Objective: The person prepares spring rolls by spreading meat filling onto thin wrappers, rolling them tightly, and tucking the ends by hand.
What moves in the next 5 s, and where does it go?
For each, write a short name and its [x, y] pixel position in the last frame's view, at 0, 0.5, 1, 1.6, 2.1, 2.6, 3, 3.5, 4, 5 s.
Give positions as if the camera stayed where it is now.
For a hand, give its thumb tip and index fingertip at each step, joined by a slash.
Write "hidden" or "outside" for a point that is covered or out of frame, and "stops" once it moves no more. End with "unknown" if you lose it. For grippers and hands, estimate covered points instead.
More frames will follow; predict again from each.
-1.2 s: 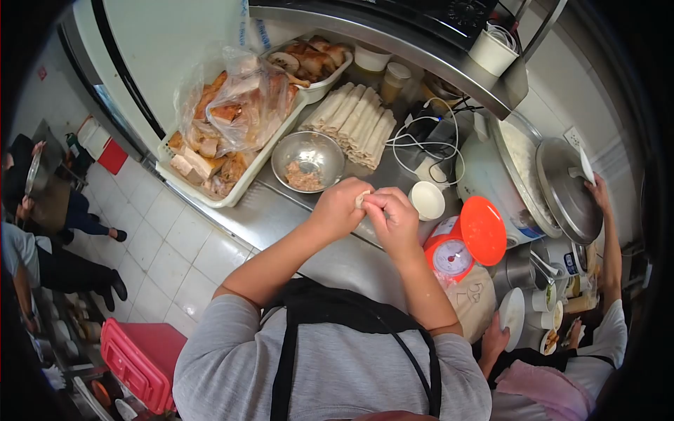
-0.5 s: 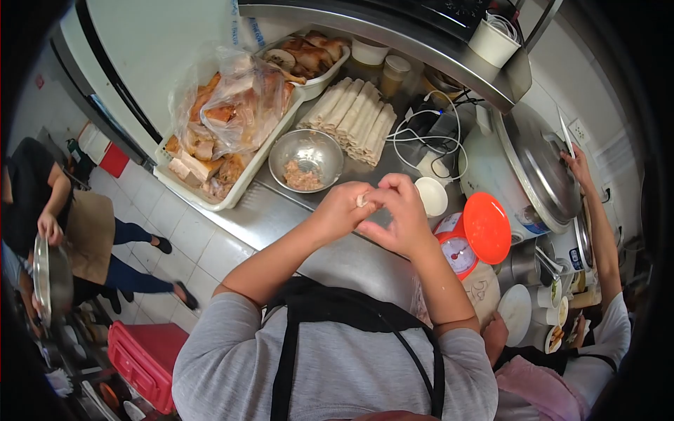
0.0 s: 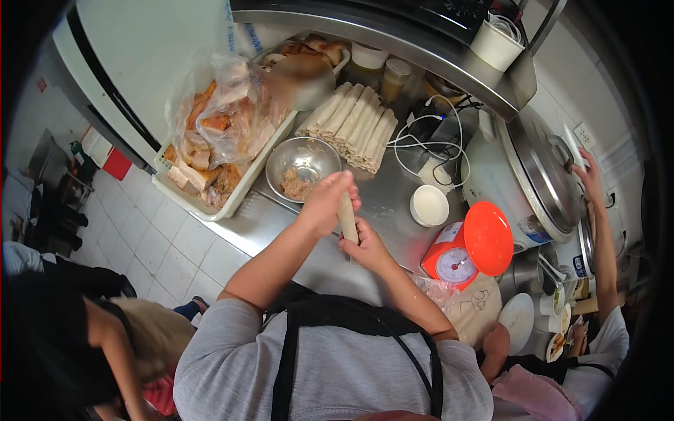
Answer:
rolled spring roll: [347, 218] [382, 152] [381, 143] stops
clear plastic bag of wrappers: [470, 306] [470, 306] [470, 306] [471, 312] [486, 316] [486, 328] [485, 320] [474, 316] [462, 318] [477, 314]
left hand: [345, 169]/[353, 181] [274, 161]/[289, 159] [295, 171]/[306, 168] [410, 306]/[406, 308] [459, 341]/[475, 332] [461, 344]/[469, 339] [460, 341]/[467, 338] [462, 329]/[465, 328] [454, 319]/[457, 310] [479, 283]/[479, 280]
right hand: [337, 244]/[340, 217] [375, 153]/[377, 143] [375, 183]/[370, 173] [426, 325]/[451, 310] [477, 346]/[488, 330] [483, 341]/[493, 325] [473, 339]/[480, 323] [484, 334]/[490, 323] [470, 325]/[485, 321] [450, 319]/[475, 310]

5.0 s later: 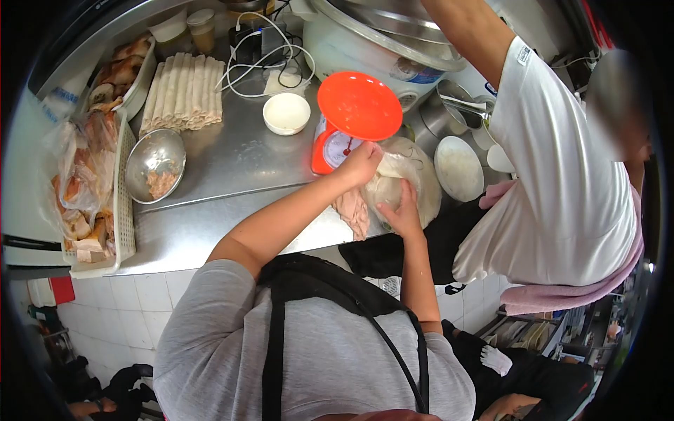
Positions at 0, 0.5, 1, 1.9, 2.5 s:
clear plastic bag of wrappers: [402, 184] [404, 187] [405, 187] [410, 184] [370, 206]
thin spring roll wrapper: hidden hidden [397, 176] [376, 172] [211, 210]
left hand: [381, 154]/[380, 151] [387, 178]/[387, 177] [388, 189]/[384, 184] [375, 128]/[373, 133] [211, 176]/[210, 166]
right hand: [380, 204]/[401, 181] [376, 191]/[381, 190] [399, 188]/[396, 190] [389, 185]/[399, 181] [252, 195]/[254, 184]

